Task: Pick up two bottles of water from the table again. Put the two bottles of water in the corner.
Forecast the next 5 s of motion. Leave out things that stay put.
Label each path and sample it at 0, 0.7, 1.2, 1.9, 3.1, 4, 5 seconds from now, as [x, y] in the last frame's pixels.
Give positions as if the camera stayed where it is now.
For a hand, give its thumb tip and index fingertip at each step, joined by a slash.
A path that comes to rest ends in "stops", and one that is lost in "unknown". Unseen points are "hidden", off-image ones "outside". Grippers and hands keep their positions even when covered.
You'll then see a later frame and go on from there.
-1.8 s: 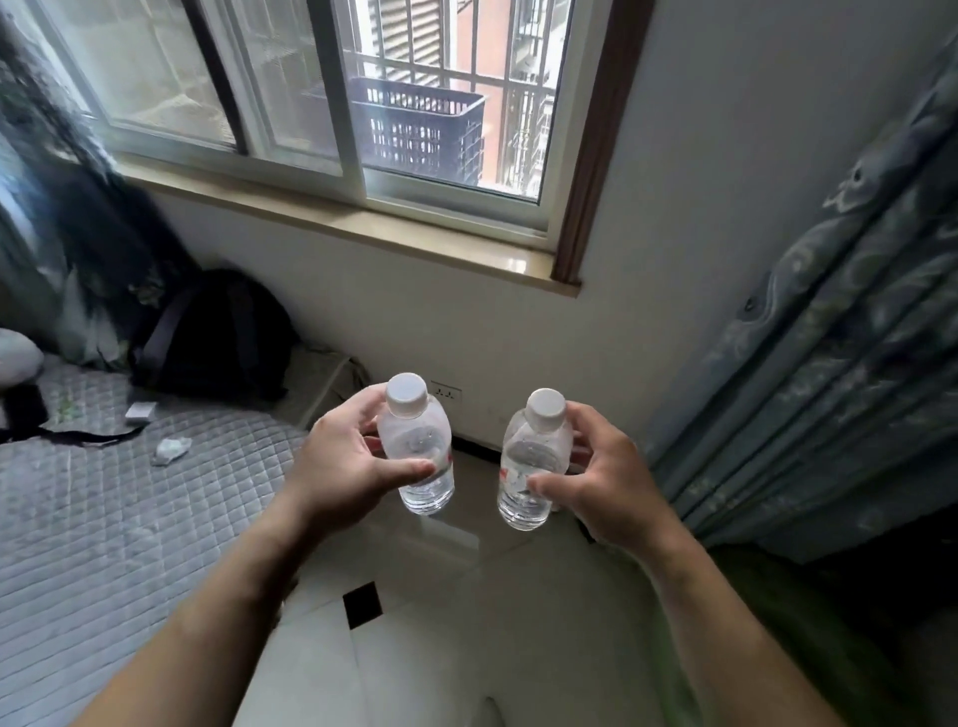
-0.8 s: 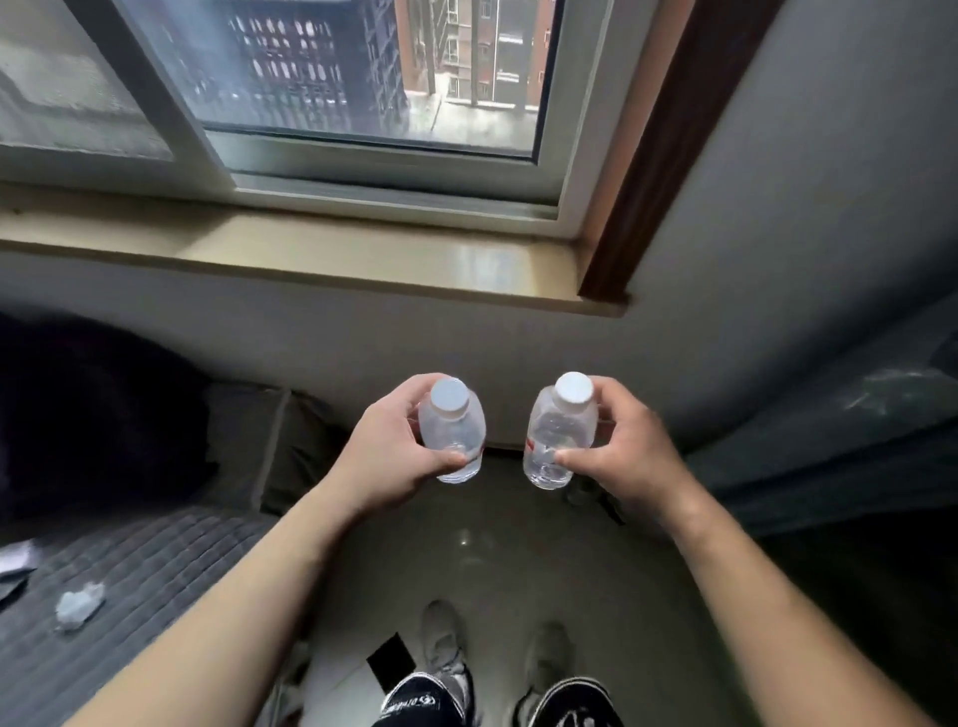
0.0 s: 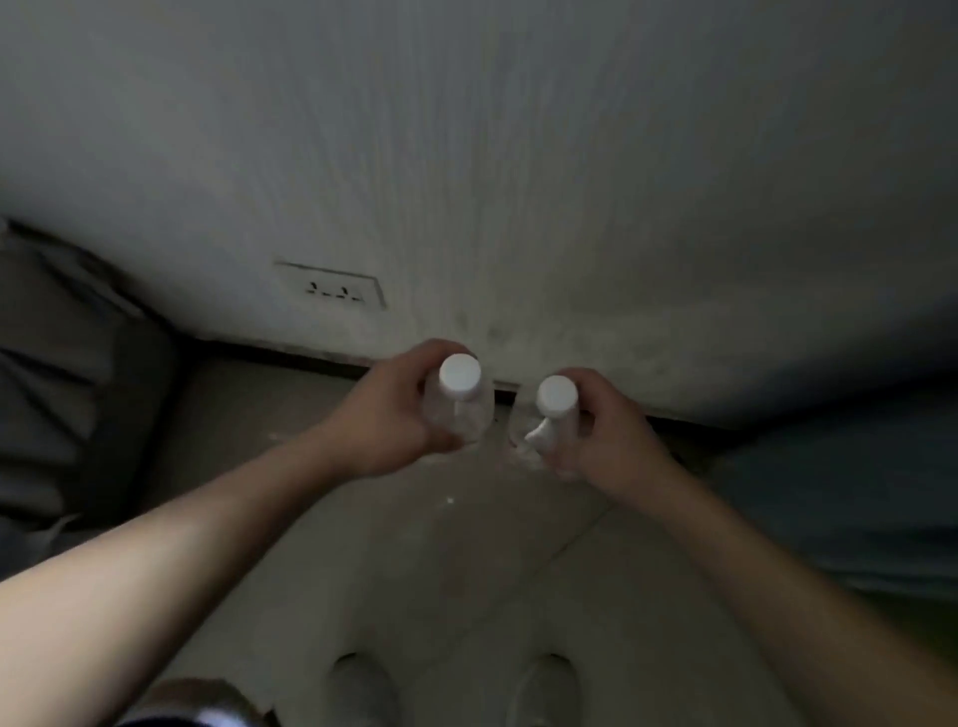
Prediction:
clear water bottle with white cap: [458, 402] [467, 443] [460, 454] [454, 453] [453, 462] stops
clear water bottle with white cap: [545, 421] [517, 460] [508, 462] [508, 465] [505, 476] stops
left hand: [470, 438]/[476, 364] [470, 466]/[478, 419] [462, 477]/[471, 432] [465, 482]/[467, 425] [494, 288]/[451, 236] unknown
right hand: [530, 449]/[545, 388] [505, 479]/[516, 438] [495, 478]/[506, 441] [499, 486]/[509, 430] [679, 336]/[676, 301] unknown

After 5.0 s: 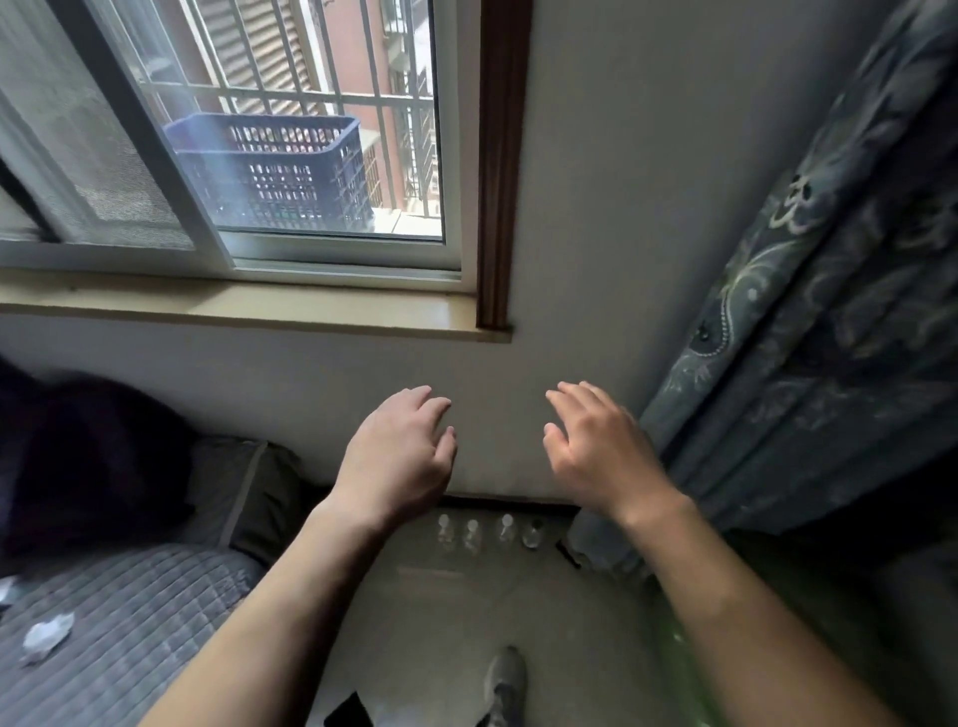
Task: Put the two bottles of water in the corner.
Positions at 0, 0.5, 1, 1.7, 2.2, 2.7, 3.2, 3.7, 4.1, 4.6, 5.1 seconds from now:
left hand: [448, 426]/[443, 399] [497, 621]/[497, 576] outside unknown
right hand: [552, 425]/[551, 399] [675, 668]/[673, 590] outside unknown

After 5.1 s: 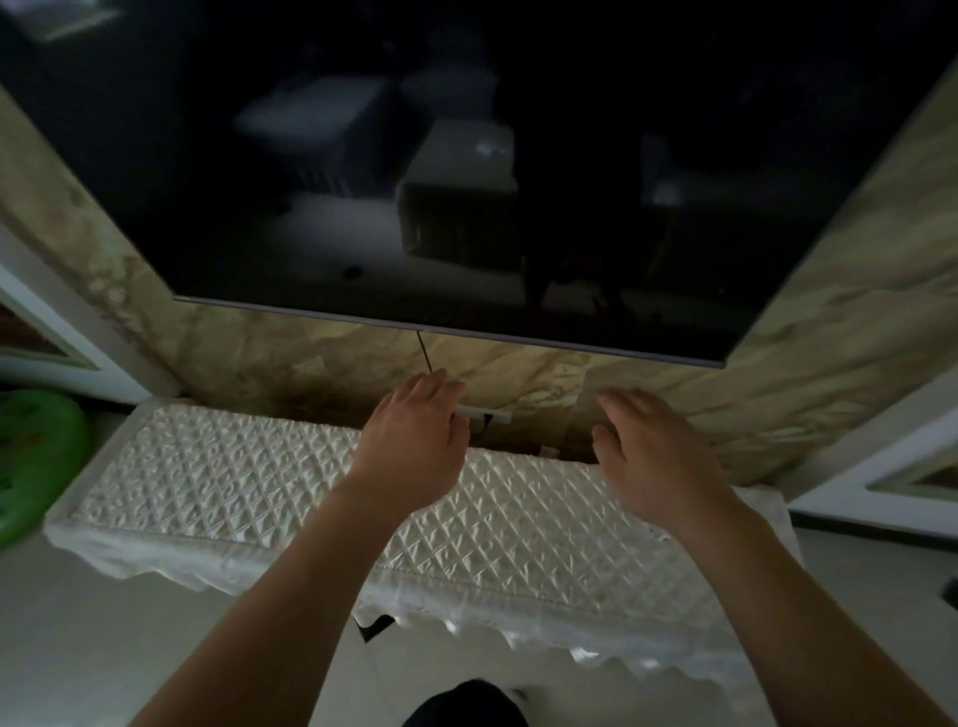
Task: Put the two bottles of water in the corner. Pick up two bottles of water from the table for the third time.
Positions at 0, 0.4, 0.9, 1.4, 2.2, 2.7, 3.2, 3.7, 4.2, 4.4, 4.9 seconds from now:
clear water bottle with white cap: [671, 519] [671, 519] [671, 519] [671, 519] [671, 519] [671, 519] [667, 514] [694, 475] [758, 426] [801, 399] [874, 390]
clear water bottle with white cap: [714, 508] [714, 508] [714, 508] [714, 508] [714, 508] [714, 508] [716, 504] [750, 482] [834, 433] [878, 403] [956, 373]
left hand: [462, 411]/[461, 379] [628, 420]/[611, 394] [795, 438]/[759, 406] [752, 429]/[719, 404] [703, 519]/[677, 468] [676, 548]/[677, 494] [677, 541]/[672, 496] [714, 503]/[693, 457] [787, 458]/[752, 407] [835, 430]/[784, 370] [919, 406]/[841, 351]
right hand: [598, 424]/[597, 390] [768, 423]/[750, 390] [929, 434]/[895, 398] [862, 424]/[835, 397] [747, 505]/[740, 460] [713, 529]/[709, 481] [708, 524]/[710, 490] [740, 503]/[748, 470] [823, 455]/[829, 413] [867, 427]/[868, 375] [949, 398]/[934, 336]

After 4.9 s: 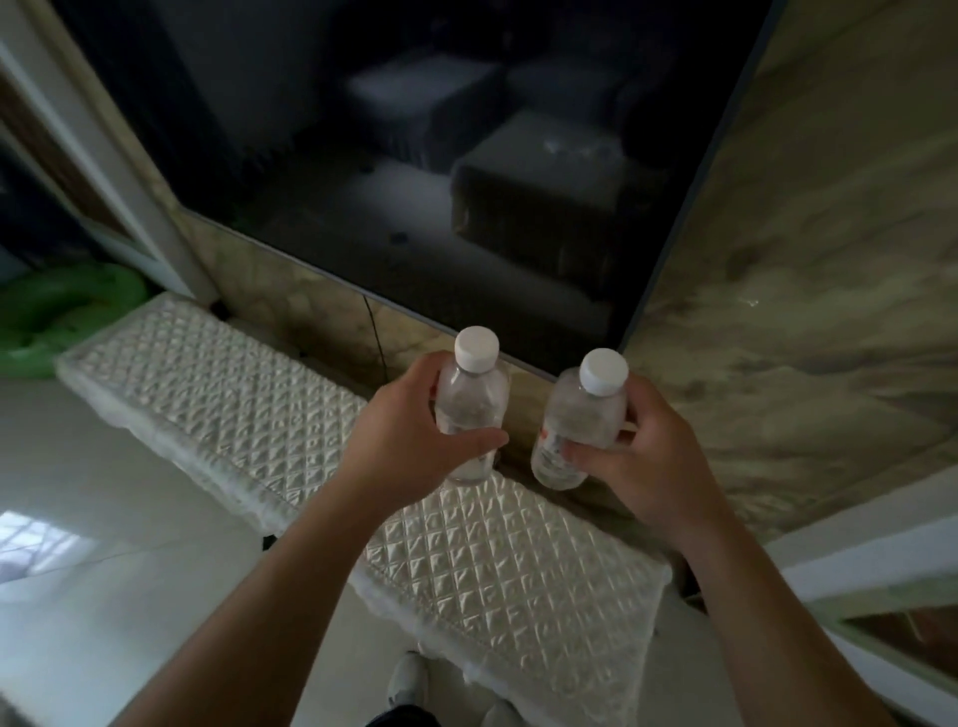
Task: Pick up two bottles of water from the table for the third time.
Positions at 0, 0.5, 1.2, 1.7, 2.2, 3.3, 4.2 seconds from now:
clear water bottle with white cap: [472, 408] [347, 417] outside outside outside outside outside
clear water bottle with white cap: [579, 421] [472, 408] outside outside outside outside outside
left hand: [507, 438]/[466, 361] [390, 440]/[333, 376] outside outside outside outside outside
right hand: [558, 444]/[587, 378] [453, 438]/[474, 359] outside outside outside outside outside

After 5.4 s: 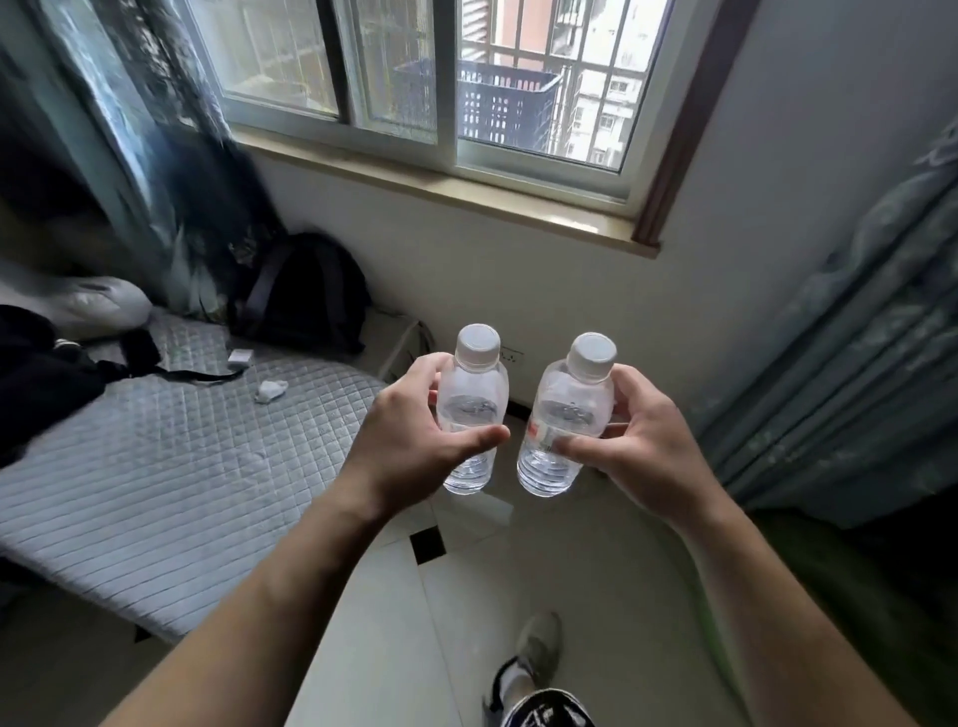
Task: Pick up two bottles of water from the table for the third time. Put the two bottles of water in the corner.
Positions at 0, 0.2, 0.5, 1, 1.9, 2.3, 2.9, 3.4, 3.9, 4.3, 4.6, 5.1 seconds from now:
clear water bottle with white cap: [472, 411] [485, 333] [515, 246] [521, 184] [495, 240] [494, 332] [489, 393] [488, 404] [485, 408] [486, 408] [493, 403] [493, 403]
clear water bottle with white cap: [566, 417] [558, 369] [559, 308] [559, 266] [532, 307] [521, 376] [508, 425] [502, 433] [501, 431] [500, 431] [493, 437] [493, 437]
left hand: [508, 432]/[474, 368] [512, 367]/[478, 318] [528, 285]/[496, 252] [531, 228]/[506, 204] [502, 271]/[492, 252] [499, 352]/[491, 336] [492, 407]/[488, 390] [491, 418]/[487, 400] [488, 422]/[487, 405] [487, 422]/[481, 397] [490, 410]/[485, 382] [534, 414]/[537, 393]
right hand: [553, 444]/[573, 377] [549, 378]/[565, 325] [558, 295]/[568, 254] [559, 238]/[564, 207] [523, 280]/[533, 263] [510, 361]/[521, 349] [500, 419]/[508, 406] [494, 427]/[503, 414] [493, 427]/[501, 414] [495, 430]/[502, 409] [500, 421]/[507, 396] [544, 417]/[552, 396]

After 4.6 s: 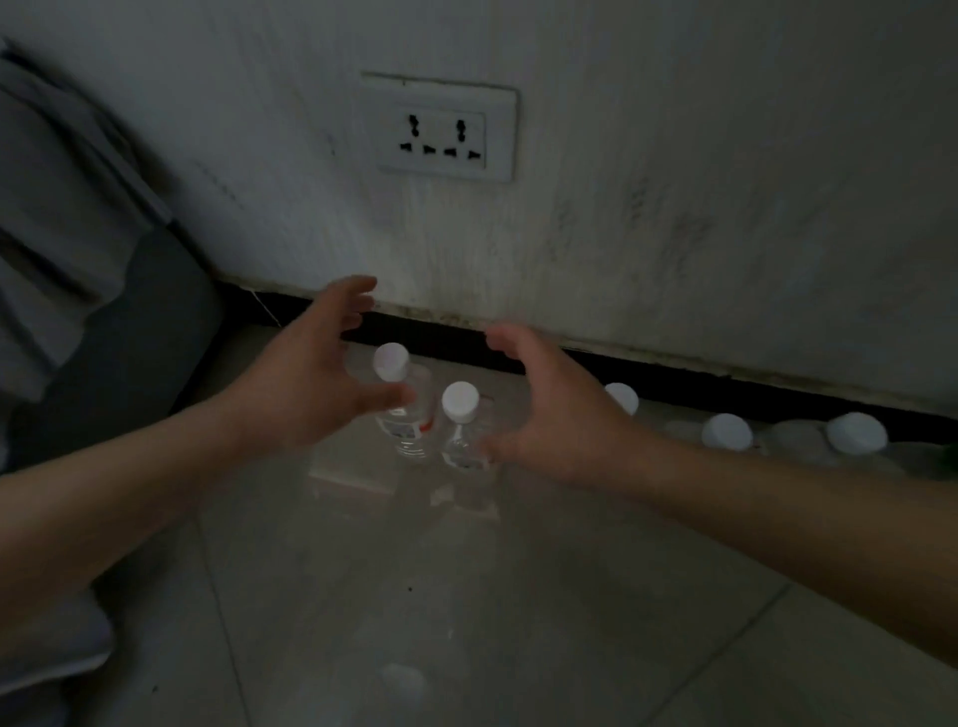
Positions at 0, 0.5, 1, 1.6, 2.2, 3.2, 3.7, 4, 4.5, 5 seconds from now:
clear water bottle with white cap: [826, 444] [826, 444] [826, 444] [826, 444] [828, 468] [847, 437] [834, 441] [839, 433] [832, 433] [825, 436]
clear water bottle with green cap: [859, 490] [859, 490] [859, 490] [859, 490] [868, 479] [871, 457] stops
left hand: [420, 397]/[380, 279] [636, 397]/[622, 286] [857, 438]/[849, 327] [915, 497]/[924, 423] [862, 461]/[866, 443] [892, 445]/[912, 402] [891, 424]/[877, 404] [864, 415]/[902, 402] [847, 424]/[897, 406] [918, 418]/[848, 380]
right hand: [468, 444]/[483, 324] [689, 401]/[705, 290] [920, 448]/outside outside [954, 475]/[935, 424] [939, 441]/outside [952, 449]/[934, 400] [952, 450]/[934, 400] [957, 451]/[939, 405] [944, 449]/[930, 399]

